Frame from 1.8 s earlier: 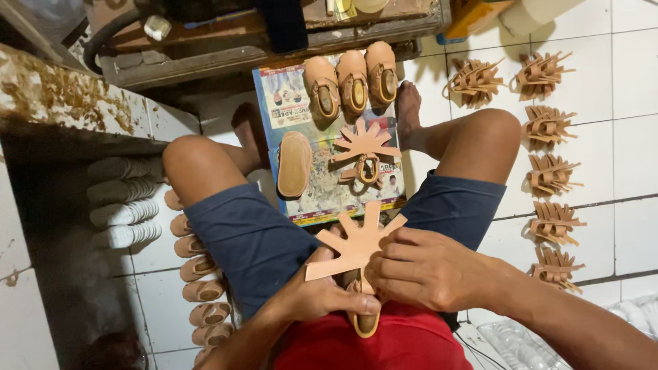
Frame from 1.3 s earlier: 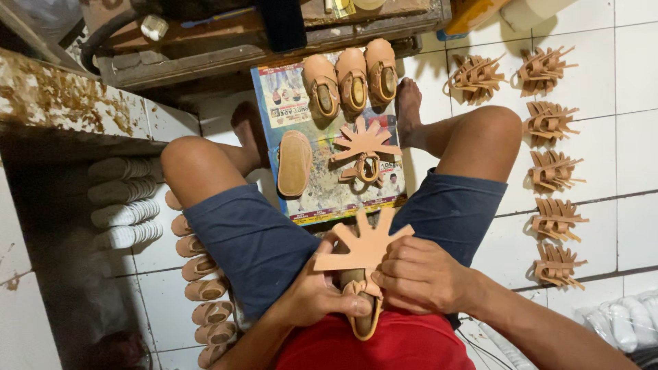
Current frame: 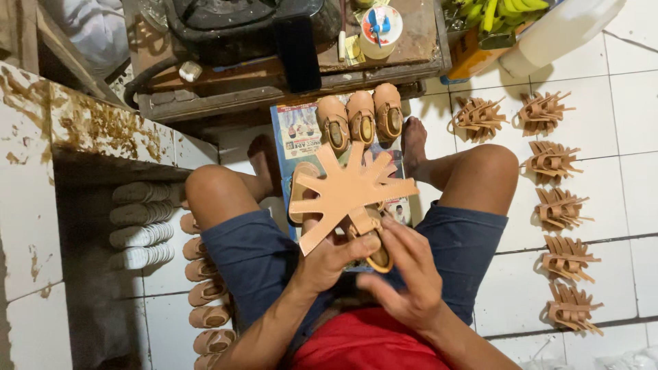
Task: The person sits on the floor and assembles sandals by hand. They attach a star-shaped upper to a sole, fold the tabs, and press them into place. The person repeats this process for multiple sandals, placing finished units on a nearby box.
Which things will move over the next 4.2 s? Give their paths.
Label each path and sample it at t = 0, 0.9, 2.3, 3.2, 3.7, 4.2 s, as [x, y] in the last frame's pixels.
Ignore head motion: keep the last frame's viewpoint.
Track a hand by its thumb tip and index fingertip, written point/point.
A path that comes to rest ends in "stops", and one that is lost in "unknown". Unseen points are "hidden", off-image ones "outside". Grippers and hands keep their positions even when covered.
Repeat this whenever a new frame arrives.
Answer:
tan strappy sandal on a shoe last: [355, 203] [365, 277] [371, 326] [371, 329] [372, 329] [362, 337]
left hand: [375, 241]/[369, 206] [371, 318]/[359, 247] [361, 326]/[355, 297] [368, 335]/[359, 298] [364, 328]/[360, 295] [355, 341]/[347, 303]
right hand: [367, 269]/[388, 232] [377, 275]/[373, 265] [381, 323]/[368, 298] [379, 321]/[368, 294] [382, 324]/[367, 294] [381, 328]/[368, 294]

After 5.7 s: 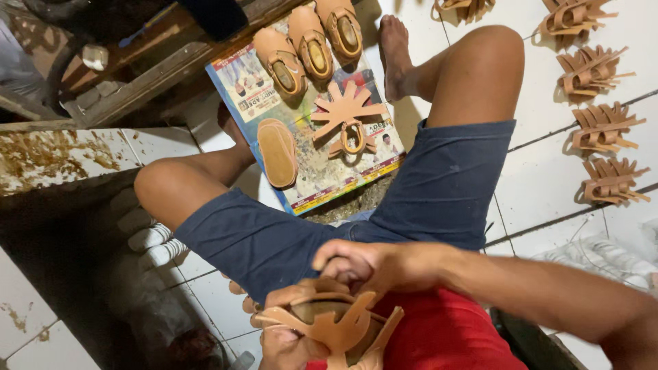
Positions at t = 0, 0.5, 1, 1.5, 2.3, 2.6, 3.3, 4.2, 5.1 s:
tan strappy sandal on a shoe last: [339, 329] [361, 295] [390, 289] [388, 277] [401, 286] [407, 295] [398, 306] [371, 314] [366, 321]
left hand: [317, 336]/[306, 289] [357, 306]/[347, 267] [374, 289]/[363, 271] [348, 264]/[355, 259] [358, 269]/[364, 273] [363, 276]/[371, 279] [357, 300]/[384, 210] [373, 318]/[359, 277] [368, 319]/[355, 280]
right hand: [365, 311]/[313, 271] [389, 298]/[357, 230] [407, 284]/[386, 243] [402, 259]/[386, 221] [426, 257]/[401, 224] [440, 270]/[408, 232] [423, 307]/[401, 228] [372, 253]/[382, 260] [391, 279]/[377, 271]

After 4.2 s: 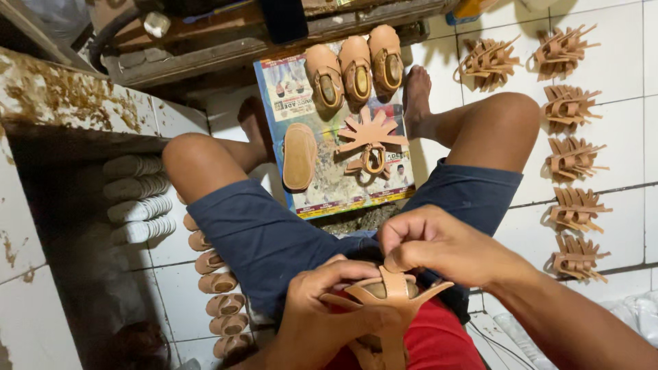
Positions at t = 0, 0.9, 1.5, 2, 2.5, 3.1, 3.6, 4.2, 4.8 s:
tan strappy sandal on a shoe last: [385, 313] [382, 317] [391, 351] [375, 315] [356, 316] [362, 326] [370, 307] [388, 336] [392, 315]
left hand: [390, 315]/[378, 277] [383, 317]/[378, 278] [379, 368]/[382, 333] [373, 318]/[368, 275] [331, 310]/[333, 273] [357, 336]/[358, 279] [362, 300]/[364, 266] [386, 357]/[393, 287] [364, 281]/[369, 287]
right hand: [393, 258]/[401, 266] [411, 283]/[400, 273] [414, 345]/[406, 333] [422, 285]/[391, 260] [376, 274]/[376, 279] [384, 302]/[298, 244] [392, 254]/[392, 260] [408, 325]/[344, 253] [417, 298]/[405, 262]

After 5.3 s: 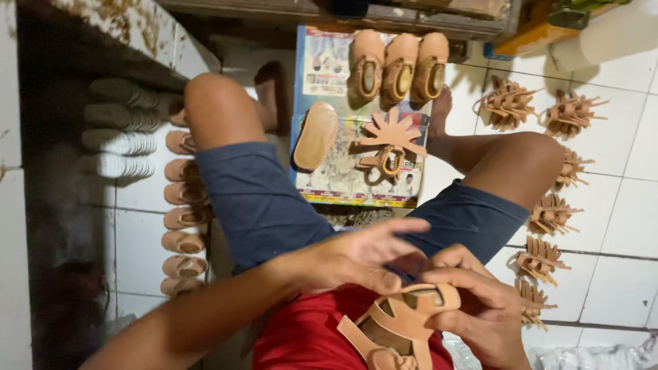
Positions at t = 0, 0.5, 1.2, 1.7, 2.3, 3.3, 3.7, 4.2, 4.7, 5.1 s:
tan strappy sandal on a shoe last: [401, 329] [392, 321] [402, 324] [397, 199] [400, 154] [389, 181] [394, 168] [385, 183] [380, 184] [376, 178]
left hand: [398, 288]/[431, 239] [390, 275]/[388, 284] [412, 289]/[420, 290] [392, 141]/[418, 135] [408, 139]/[415, 127] [396, 180]/[394, 155] [386, 168]/[383, 143] [398, 221]/[392, 170] [366, 182]/[368, 157] [356, 169]/[370, 160]
right hand: [434, 323]/[427, 278] [411, 325]/[432, 230] [420, 320]/[447, 225] [404, 210]/[371, 210] [409, 203]/[447, 163] [418, 201]/[423, 183] [406, 217]/[444, 177] [399, 228]/[426, 195] [390, 225]/[422, 193] [393, 214]/[418, 183]

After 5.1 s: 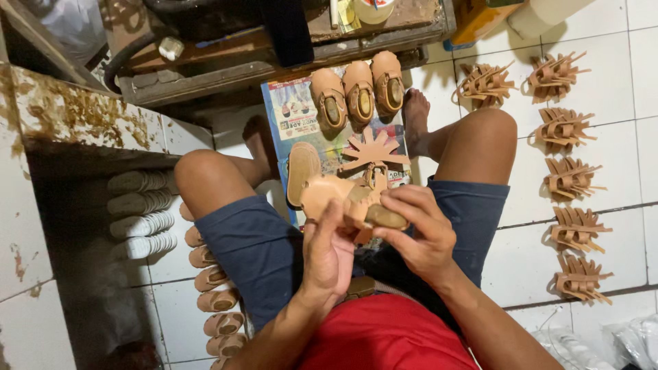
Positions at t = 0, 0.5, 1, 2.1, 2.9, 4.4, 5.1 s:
tan strappy sandal on a shoe last: [350, 205] [363, 177] [367, 157] [272, 208] [291, 226] [338, 197] [339, 212]
left hand: [328, 202]/[342, 189] [377, 213]/[355, 185] [357, 196]/[341, 186] [268, 207]/[263, 201] [288, 249]/[273, 237] [300, 225]/[348, 207] [309, 229]/[340, 219]
right hand: [374, 233]/[386, 199] [397, 194]/[399, 174] [383, 190]/[379, 185] [270, 199]/[270, 188] [291, 249]/[288, 208] [312, 162]/[320, 174] [325, 195]/[341, 167]

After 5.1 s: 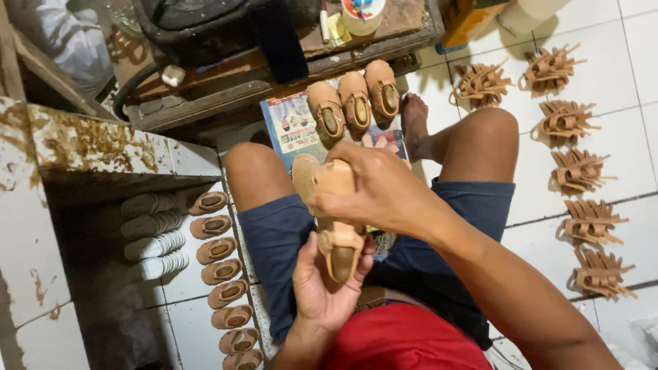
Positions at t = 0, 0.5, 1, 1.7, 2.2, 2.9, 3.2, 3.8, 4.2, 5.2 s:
tan strappy sandal on a shoe last: [339, 219] [285, 221] [288, 222] [288, 227] [291, 230] [306, 198] [348, 169] [336, 182] [335, 185] [250, 228]
left hand: [312, 237]/[342, 225] [289, 244]/[266, 241] [291, 244]/[272, 243] [290, 246]/[271, 244] [293, 249]/[272, 247] [307, 231]/[277, 230] [346, 226]/[297, 187] [315, 209]/[311, 165] [307, 209]/[309, 168] [251, 253]/[233, 231]
right hand: [324, 203]/[338, 175] [288, 217]/[271, 195] [279, 208]/[276, 202] [287, 222]/[281, 211] [309, 237]/[302, 229] [336, 179]/[336, 148] [365, 199]/[352, 173] [346, 236]/[341, 172] [345, 240]/[339, 174] [256, 230]/[242, 210]

